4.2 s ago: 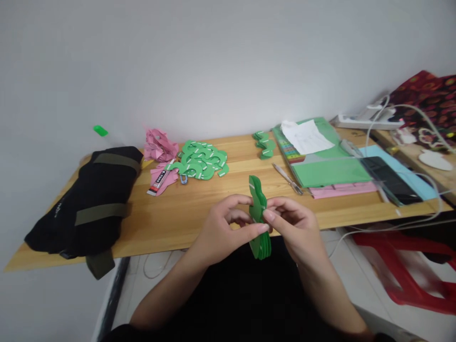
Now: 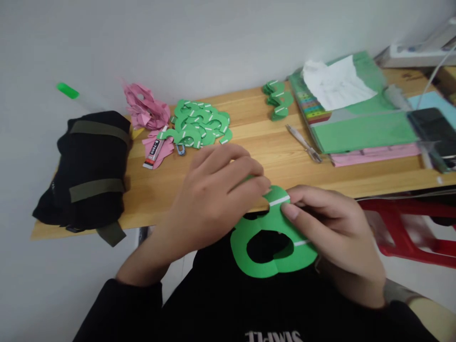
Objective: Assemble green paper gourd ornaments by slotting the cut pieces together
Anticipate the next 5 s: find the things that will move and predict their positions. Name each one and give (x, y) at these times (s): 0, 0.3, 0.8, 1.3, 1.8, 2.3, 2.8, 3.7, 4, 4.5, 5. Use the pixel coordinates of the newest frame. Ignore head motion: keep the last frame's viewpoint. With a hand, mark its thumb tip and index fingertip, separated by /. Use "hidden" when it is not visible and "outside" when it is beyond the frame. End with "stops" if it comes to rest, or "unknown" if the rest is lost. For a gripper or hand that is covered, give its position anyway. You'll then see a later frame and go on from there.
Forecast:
green paper gourd ornament: (271, 222) (258, 192) (250, 156) (256, 155) (259, 169) (268, 169) (277, 167) (256, 144) (265, 128) (248, 111) (239, 113)
left hand: (258, 183)/(265, 184) (242, 183)/(243, 175) (250, 190)/(261, 204) (259, 191)/(273, 202) (273, 199)/(275, 212) (266, 215)/(273, 225) (271, 222)/(286, 204) (261, 181)/(271, 178) (258, 169)/(276, 156) (252, 137)/(257, 138) (246, 130)/(247, 144)
right hand: (281, 206)/(278, 216) (277, 180)/(281, 176) (275, 162)/(278, 153) (289, 157)/(282, 158) (280, 190)/(276, 187) (284, 196)/(280, 200) (289, 202)/(286, 198) (276, 171)/(273, 165) (272, 154)/(270, 143) (301, 102)/(301, 109) unknown

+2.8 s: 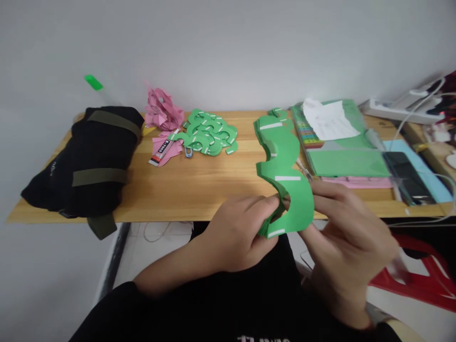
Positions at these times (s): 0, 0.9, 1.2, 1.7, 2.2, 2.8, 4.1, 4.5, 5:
green paper gourd ornament: (284, 177) (266, 156) (273, 144) (259, 129) (252, 129) (266, 134) (276, 152) (280, 143) (276, 138)
left hand: (274, 223)/(287, 210) (267, 188)/(275, 186) (264, 178)/(281, 169) (261, 151)/(264, 152) (257, 144)/(256, 156) (257, 151)/(264, 163) (261, 174)/(271, 199) (242, 164)/(266, 182) (263, 176)/(261, 173)
right hand: (291, 208)/(291, 201) (281, 181)/(281, 175) (278, 167)/(278, 158) (303, 130)/(303, 135) unknown

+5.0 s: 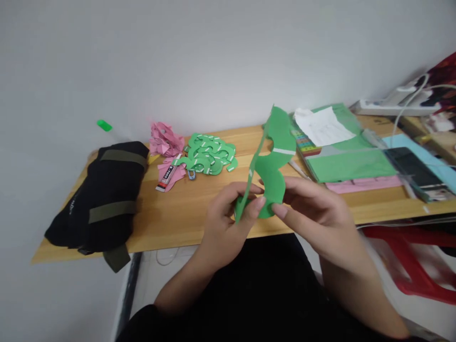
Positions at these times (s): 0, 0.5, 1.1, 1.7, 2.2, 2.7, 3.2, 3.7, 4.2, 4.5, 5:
green paper gourd ornament: (268, 163) (261, 167) (271, 170) (274, 175) (262, 175) (264, 170) (264, 162) (268, 164) (266, 167) (272, 169) (274, 173)
left hand: (261, 199)/(259, 195) (259, 202)/(259, 201) (269, 208)/(267, 207) (269, 209)/(266, 208) (259, 199)/(258, 201) (244, 196)/(259, 195) (263, 196)/(269, 192) (263, 197)/(270, 191) (273, 205)/(271, 193) (275, 206)/(273, 192) (270, 207)/(276, 194)
right hand: (272, 207)/(267, 184) (277, 211)/(279, 187) (280, 210)/(285, 192) (271, 217)/(278, 200) (271, 211)/(275, 203) (270, 204)/(271, 200) (277, 203)/(279, 198) (279, 204)/(279, 201) (281, 201)/(280, 198) (286, 200)/(284, 198) (282, 205)/(282, 200)

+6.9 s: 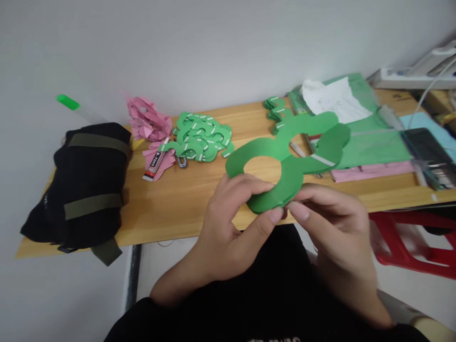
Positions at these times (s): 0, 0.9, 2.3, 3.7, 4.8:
green paper gourd ornament: (288, 158) (293, 161) (300, 165) (297, 153) (321, 155)
left hand: (278, 209)/(281, 195) (283, 213)/(289, 199) (278, 208)/(282, 193) (273, 197)/(275, 181) (278, 197)/(282, 196)
right hand: (287, 205)/(288, 200) (285, 210)/(286, 209) (284, 208)/(282, 210) (283, 205)/(288, 201) (286, 201)/(292, 202)

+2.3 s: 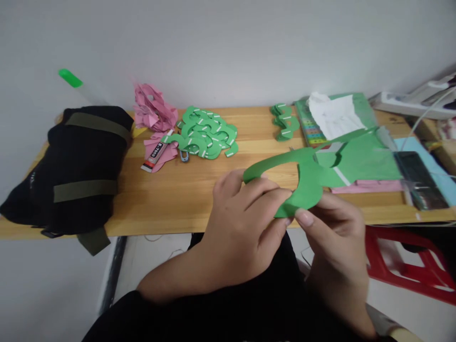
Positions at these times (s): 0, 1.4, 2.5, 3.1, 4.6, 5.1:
green paper gourd ornament: (311, 171) (309, 160) (332, 164) (341, 169) (278, 190) (276, 208)
left hand: (284, 211)/(289, 197) (280, 200)/(283, 184) (285, 200)/(289, 200) (277, 198)/(289, 191) (264, 186)/(257, 187) (281, 198)/(278, 195)
right hand: (291, 212)/(289, 213) (288, 208)/(295, 204) (292, 204)/(298, 207) (287, 218)/(298, 213) (289, 184)/(288, 192) (286, 200)/(290, 195)

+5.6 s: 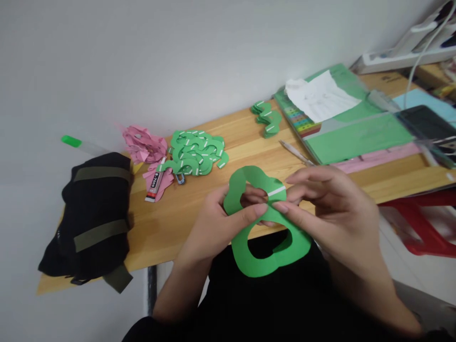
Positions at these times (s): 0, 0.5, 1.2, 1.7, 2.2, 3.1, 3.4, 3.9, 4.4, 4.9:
green paper gourd ornament: (266, 217) (265, 211) (265, 211) (265, 206) (266, 208) (272, 214) (270, 217) (270, 212) stops
left hand: (272, 206)/(265, 200) (267, 207)/(273, 202) (264, 207)/(272, 206) (264, 204)/(273, 202) (265, 205)/(273, 209) (269, 212)/(278, 215) stops
right hand: (276, 205)/(288, 182) (280, 202)/(277, 199) (279, 202)/(275, 199) (280, 200)/(277, 197) (279, 198)/(281, 200) stops

